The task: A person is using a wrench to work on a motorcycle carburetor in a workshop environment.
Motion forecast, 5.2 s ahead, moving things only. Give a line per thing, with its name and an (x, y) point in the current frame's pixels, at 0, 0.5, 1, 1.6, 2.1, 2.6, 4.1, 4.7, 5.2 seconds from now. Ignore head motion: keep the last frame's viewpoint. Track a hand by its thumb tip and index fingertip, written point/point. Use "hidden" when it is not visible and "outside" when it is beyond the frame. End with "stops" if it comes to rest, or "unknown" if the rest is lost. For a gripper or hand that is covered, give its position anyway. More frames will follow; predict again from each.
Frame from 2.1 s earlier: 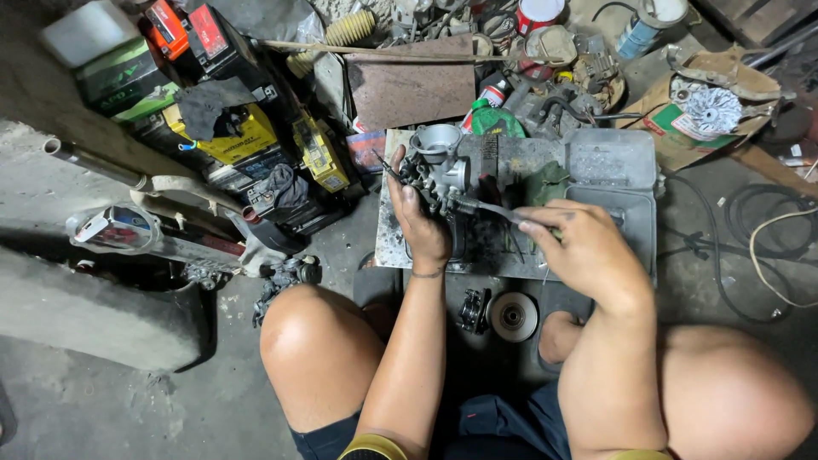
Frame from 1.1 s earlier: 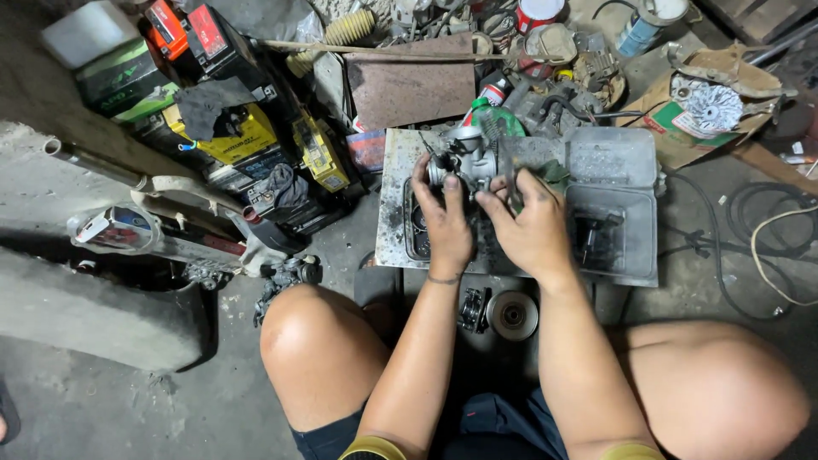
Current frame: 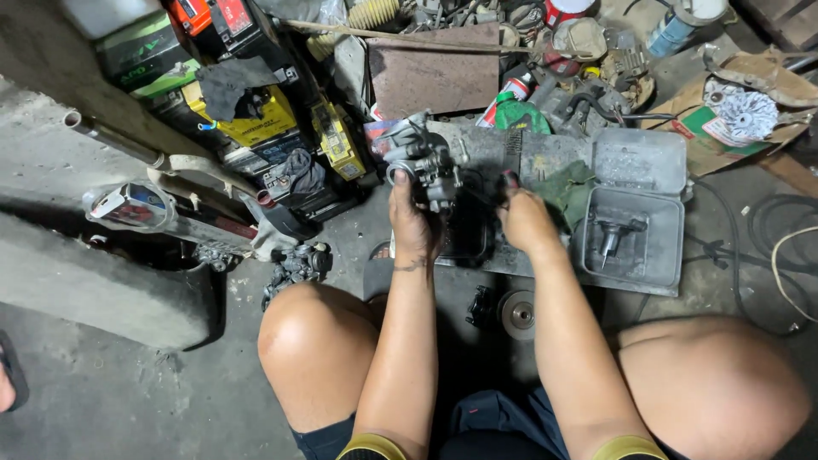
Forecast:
silver metal carburetor: (422, 162) (420, 166) (416, 170) (424, 167) (433, 168) (440, 161) (452, 161) (456, 166) (460, 170)
small gray cleaning brush: (492, 207) (490, 207) (493, 186) (490, 190) (481, 202) (490, 186) (493, 211) (502, 208) (512, 200)
left hand: (398, 163)/(418, 164) (396, 173)/(415, 166) (378, 165)/(408, 157) (380, 156)/(419, 147) (391, 161)/(424, 151) (427, 156)/(425, 156) (455, 160)/(430, 164) (430, 165)/(435, 167) (431, 173)/(440, 173)
right hand: (502, 210)/(505, 204) (508, 209)/(496, 200) (502, 193)/(502, 192) (506, 191)/(512, 187) (494, 203)/(503, 199) (508, 195)/(517, 191) (504, 213)/(506, 209) (524, 214)/(525, 212) (536, 203)/(536, 205)

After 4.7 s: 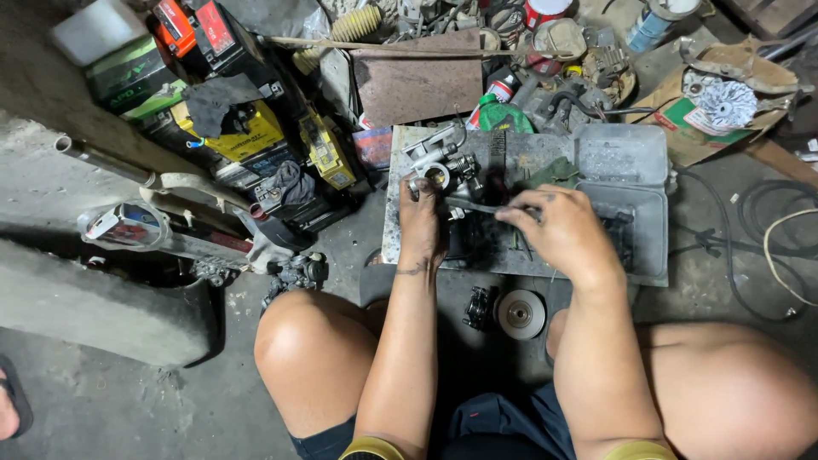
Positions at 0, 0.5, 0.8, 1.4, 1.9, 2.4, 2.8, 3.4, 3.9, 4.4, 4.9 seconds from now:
silver metal carburetor: (442, 170) (445, 173) (443, 173) (443, 173) (450, 167) (453, 175) (451, 175) (455, 169) (449, 174) (452, 174) (485, 188)
small gray cleaning brush: (486, 208) (495, 200) (495, 200) (505, 198) (496, 190) (487, 204) (490, 203) (502, 189) (511, 190) (506, 196) (568, 150)
left hand: (415, 170)/(422, 172) (417, 178)/(427, 178) (412, 174)/(425, 175) (414, 173)/(420, 168) (435, 188)/(419, 167) (406, 171)/(421, 163) (405, 171)/(420, 164) (433, 181)/(427, 162) (488, 200)/(420, 161) (492, 197)/(420, 162) (520, 227)/(456, 167)
right hand: (507, 213)/(509, 211) (518, 202)/(519, 204) (521, 202)/(519, 204) (530, 206)/(530, 204) (511, 199)/(512, 201) (508, 211)/(507, 213) (516, 208)/(518, 208) (521, 199)/(522, 200) (532, 199)/(532, 193) (526, 203)/(524, 203) (527, 177)/(536, 160)

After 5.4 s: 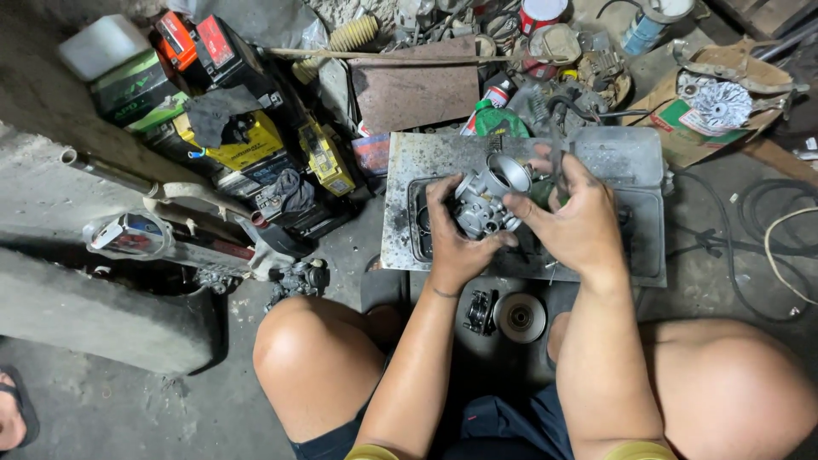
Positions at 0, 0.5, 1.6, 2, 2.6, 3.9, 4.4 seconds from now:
silver metal carburetor: (491, 197) (488, 194) (420, 174) (426, 176) (443, 179) (443, 177) (423, 172)
small gray cleaning brush: (557, 153) (546, 141) (495, 187) (501, 194) (508, 202) (474, 206) (477, 210)
left hand: (520, 239)/(459, 175) (411, 202)/(450, 158) (388, 181)/(392, 170) (394, 180)/(398, 167) (404, 182)/(411, 170) (406, 175)/(422, 181) (392, 179)/(396, 173)
right hand: (503, 200)/(538, 155) (495, 191)/(531, 140) (521, 206)/(513, 195) (527, 209)/(519, 197) (539, 217)/(531, 203) (505, 222)/(497, 215) (498, 229)/(496, 223)

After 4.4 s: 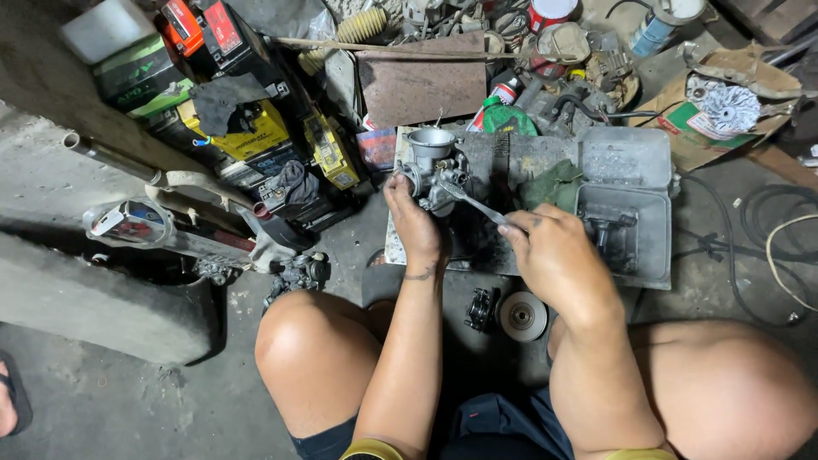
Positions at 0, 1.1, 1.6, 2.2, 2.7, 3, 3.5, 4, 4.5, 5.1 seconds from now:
silver metal carburetor: (432, 170) (465, 185) (495, 191) (495, 201) (425, 183) (425, 182) (424, 176) (430, 175) (440, 168) (444, 162)
small gray cleaning brush: (486, 210) (548, 157) (555, 149) (527, 160) (482, 191) (480, 212) (482, 207) (502, 210) (491, 214) (503, 206)
left hand: (400, 177)/(404, 170) (425, 182)/(424, 168) (463, 198)/(453, 172) (467, 184)/(478, 202) (415, 181)/(443, 186) (417, 181)/(445, 179) (416, 181)/(448, 174) (407, 170)/(444, 170) (412, 163)/(453, 168) (425, 172)/(452, 171)
right hand: (507, 230)/(504, 224) (531, 199)/(553, 190) (492, 190)/(539, 145) (485, 217)/(517, 154) (506, 201)/(496, 205) (513, 216)/(504, 223) (508, 211)/(501, 220) (529, 209)/(521, 214) (519, 211)/(515, 210) (535, 204)/(529, 202)

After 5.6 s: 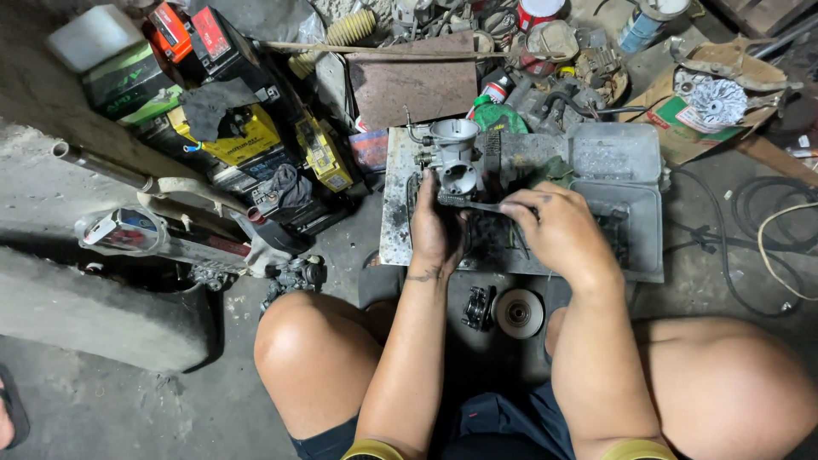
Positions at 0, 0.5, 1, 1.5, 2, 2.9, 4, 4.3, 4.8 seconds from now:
silver metal carburetor: (450, 160) (431, 163) (440, 167) (434, 163) (429, 156) (429, 158) (404, 169) (400, 171) (416, 168)
small gray cleaning brush: (483, 206) (513, 199) (502, 201) (508, 204) (480, 200) (477, 192) (456, 210) (447, 206) (457, 204)
left hand: (428, 164)/(454, 160) (408, 163)/(438, 164) (416, 161)/(445, 166) (411, 166)/(433, 167) (418, 163)/(432, 172) (419, 172)/(408, 180) (398, 181)/(387, 169) (395, 185)/(409, 172) (411, 189)/(407, 176)
right hand: (510, 206)/(504, 205) (546, 201)/(542, 202) (525, 203)/(519, 203) (537, 212)/(535, 212) (499, 207)/(497, 217) (497, 205)/(493, 202) (481, 228)/(460, 211) (464, 225)/(446, 205) (471, 216)/(455, 196)

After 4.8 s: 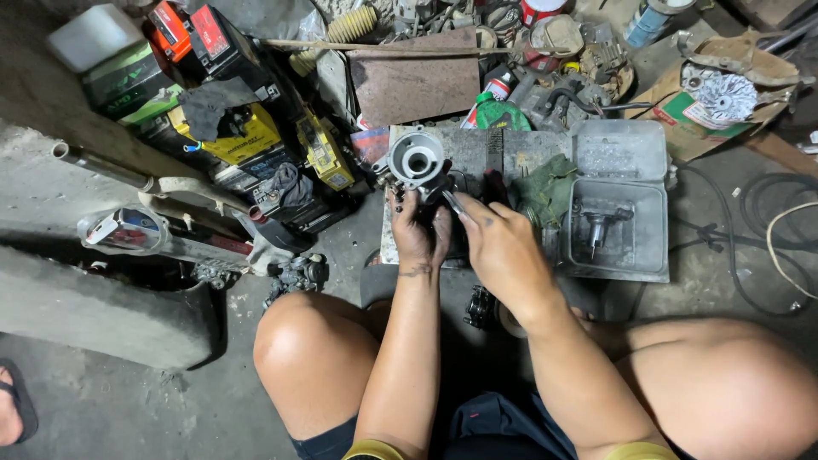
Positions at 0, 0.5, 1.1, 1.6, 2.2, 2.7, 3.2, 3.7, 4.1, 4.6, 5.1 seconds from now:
silver metal carburetor: (414, 169) (406, 189) (416, 174) (409, 181) (415, 186) (414, 174) (444, 178) (444, 179) (457, 184) (457, 184) (468, 194)
small gray cleaning brush: (455, 204) (453, 217) (460, 213) (464, 214) (462, 217) (522, 164) (504, 181) (511, 180) (506, 175) (511, 176) (496, 182)
left hand: (409, 189)/(406, 176) (409, 189)/(405, 172) (408, 184)/(391, 172) (417, 190)/(402, 171) (406, 188)/(389, 168) (388, 168)/(388, 165) (413, 160)/(399, 157) (414, 167)/(406, 157) (426, 173)/(411, 168) (429, 175)/(418, 165) (442, 175)/(425, 169)
right hand: (469, 216)/(453, 196) (473, 230)/(450, 213) (475, 221)/(463, 210) (488, 225)/(469, 221) (484, 229)/(477, 245) (548, 191)/(545, 181) (532, 202)/(524, 191) (537, 203)/(529, 191) (526, 196)/(522, 184) (529, 190)/(526, 179) (521, 205)/(511, 193)

